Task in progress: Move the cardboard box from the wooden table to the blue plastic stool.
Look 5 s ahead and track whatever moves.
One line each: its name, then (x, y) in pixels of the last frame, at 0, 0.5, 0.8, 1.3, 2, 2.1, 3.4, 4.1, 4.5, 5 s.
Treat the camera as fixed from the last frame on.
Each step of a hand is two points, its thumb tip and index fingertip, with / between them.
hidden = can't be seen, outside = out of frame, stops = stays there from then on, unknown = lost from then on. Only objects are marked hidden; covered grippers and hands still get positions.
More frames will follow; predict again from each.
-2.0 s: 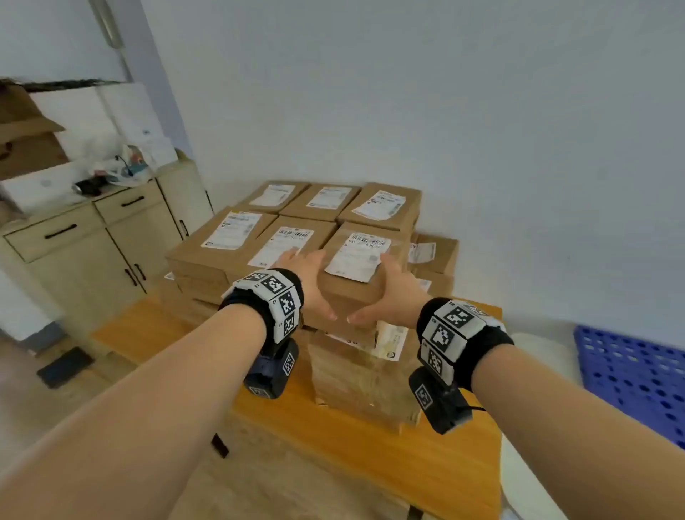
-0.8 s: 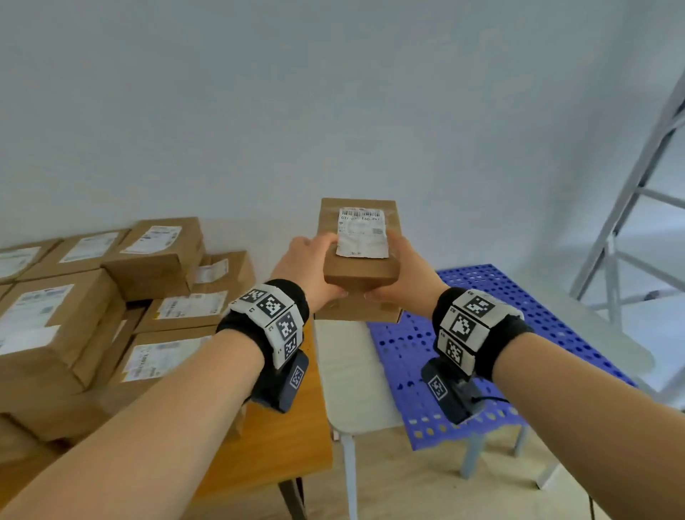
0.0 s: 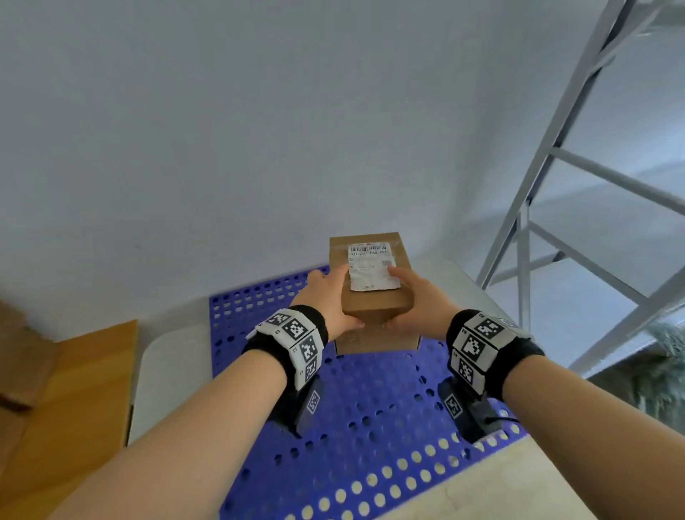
cardboard box with wrinkled white label: (372, 287) (384, 280) (386, 279) (384, 282) (384, 281) (384, 281) (396, 276) stops
left hand: (367, 321)/(347, 262) (401, 303)/(378, 266) (406, 300)/(382, 265) (398, 305)/(380, 271) (397, 307)/(378, 274) (398, 308)/(379, 274) (285, 362)/(270, 343) unknown
right hand: (387, 322)/(391, 269) (421, 303)/(406, 265) (423, 302)/(408, 263) (423, 304)/(407, 266) (423, 304)/(407, 266) (423, 305)/(408, 266) (325, 337)/(303, 336) outside outside outside

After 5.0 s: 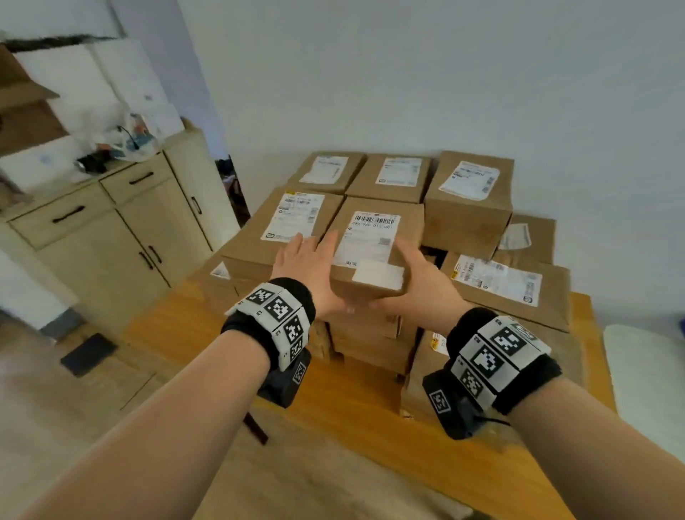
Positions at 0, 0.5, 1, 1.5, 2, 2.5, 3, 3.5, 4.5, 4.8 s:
cardboard box with label and blank white sticker: (369, 252) (377, 245) (571, 264) outside outside outside outside outside outside outside
left hand: (356, 308)/(333, 228) (357, 296)/(341, 214) (557, 358)/(541, 238) outside outside outside outside outside outside outside
right hand: (360, 301)/(391, 235) (361, 295)/(397, 229) (574, 365)/(648, 261) outside outside outside outside outside outside outside

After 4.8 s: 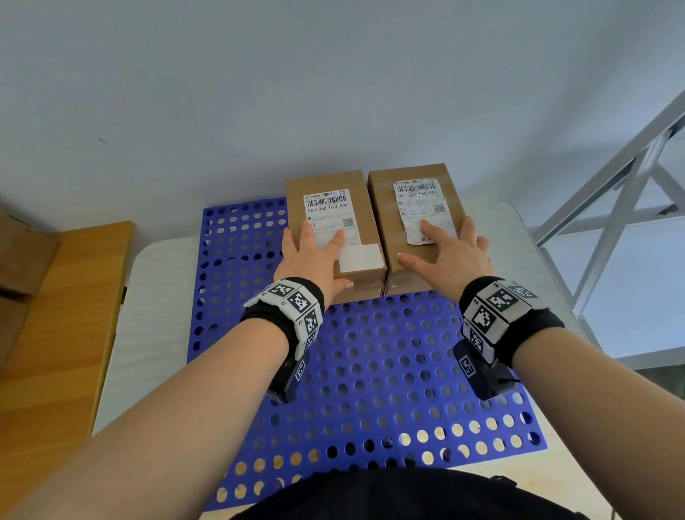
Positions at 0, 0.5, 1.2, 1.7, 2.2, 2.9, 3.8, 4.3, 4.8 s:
left hand: (352, 278)/(338, 227) (351, 278)/(339, 227) (358, 267)/(338, 227) (282, 262)/(270, 225) outside outside outside outside outside
right hand: (399, 254)/(424, 221) (399, 253)/(424, 221) (398, 254)/(422, 220) (329, 244)/(339, 203) outside outside outside outside outside

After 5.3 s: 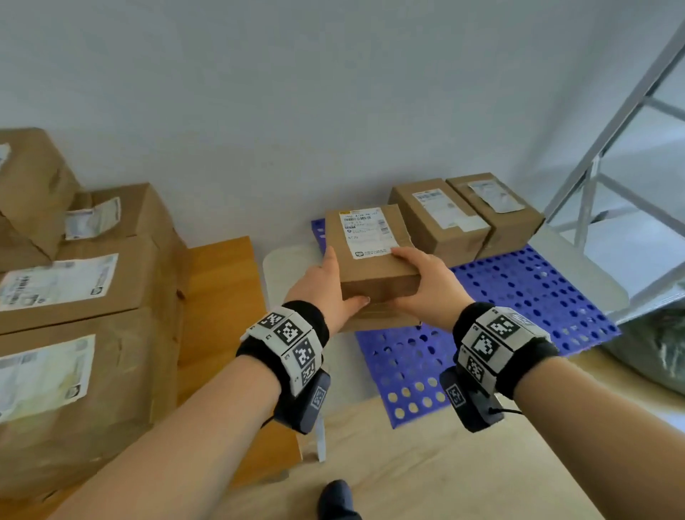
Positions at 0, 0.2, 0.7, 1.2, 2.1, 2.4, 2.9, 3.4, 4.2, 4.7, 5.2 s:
cardboard box with yellow-cornered label: (370, 257) (370, 251) (374, 242) (374, 234) stops
left hand: (368, 293)/(328, 240) (372, 287)/(337, 241) (398, 270)/(369, 235) (401, 261)/(374, 228) (418, 252)/(402, 221) (446, 247)/(427, 208) (441, 240)/(426, 211) (446, 241)/(425, 213) (362, 239)/(341, 216) outside outside
right hand: (388, 300)/(390, 247) (398, 279)/(391, 240) (445, 242)/(432, 211) (445, 239)/(436, 214) (444, 241)/(436, 215) (467, 240)/(465, 205) (467, 236)/(468, 206) (470, 236)/(468, 207) (380, 227)/(364, 223) (40, 405)/(12, 360) outside

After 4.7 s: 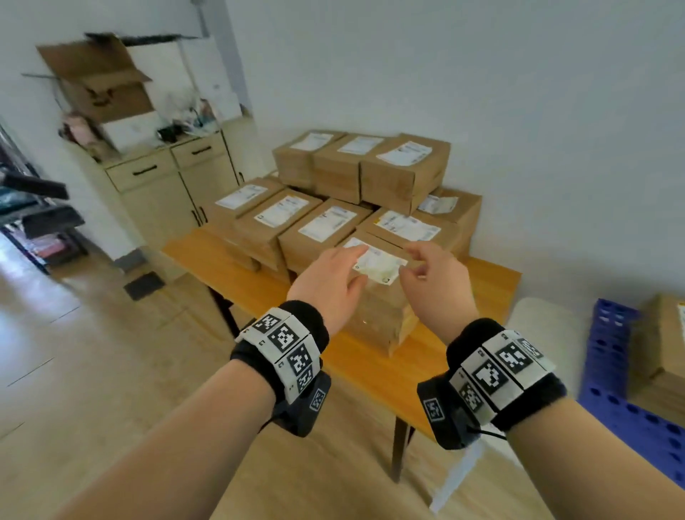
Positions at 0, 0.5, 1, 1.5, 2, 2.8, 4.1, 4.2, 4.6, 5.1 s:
cardboard box with red-printed label: (407, 170) (407, 170) (414, 180) (434, 177) (535, 200) outside outside outside outside outside
left hand: (368, 269)/(369, 238) (326, 178)/(325, 154) (372, 172)/(363, 148) (393, 172)/(389, 144) (497, 221)/(489, 178) outside outside outside outside outside
right hand: (403, 263)/(403, 240) (357, 166)/(383, 142) (394, 159)/(424, 153) (423, 154)/(449, 152) (544, 191)/(584, 185) outside outside outside outside outside

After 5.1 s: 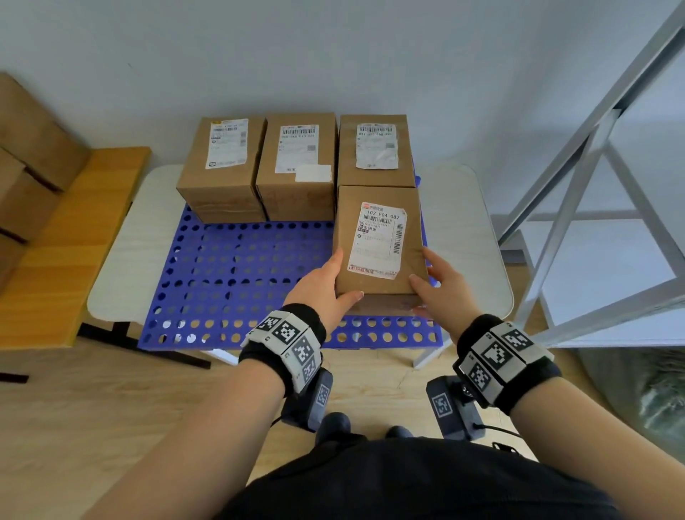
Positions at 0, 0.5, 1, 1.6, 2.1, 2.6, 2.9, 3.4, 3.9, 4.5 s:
cardboard box with yellow-cornered label: outside outside outside outside outside outside outside outside outside (125, 225)
left hand: (359, 287)/(336, 240) (355, 279)/(334, 238) (246, 254)/(216, 215) outside outside outside outside outside outside outside/(14, 216)
right hand: (409, 275)/(420, 245) (419, 263)/(438, 243) (315, 225)/(318, 201) outside outside outside outside outside outside (35, 243)/(98, 234)

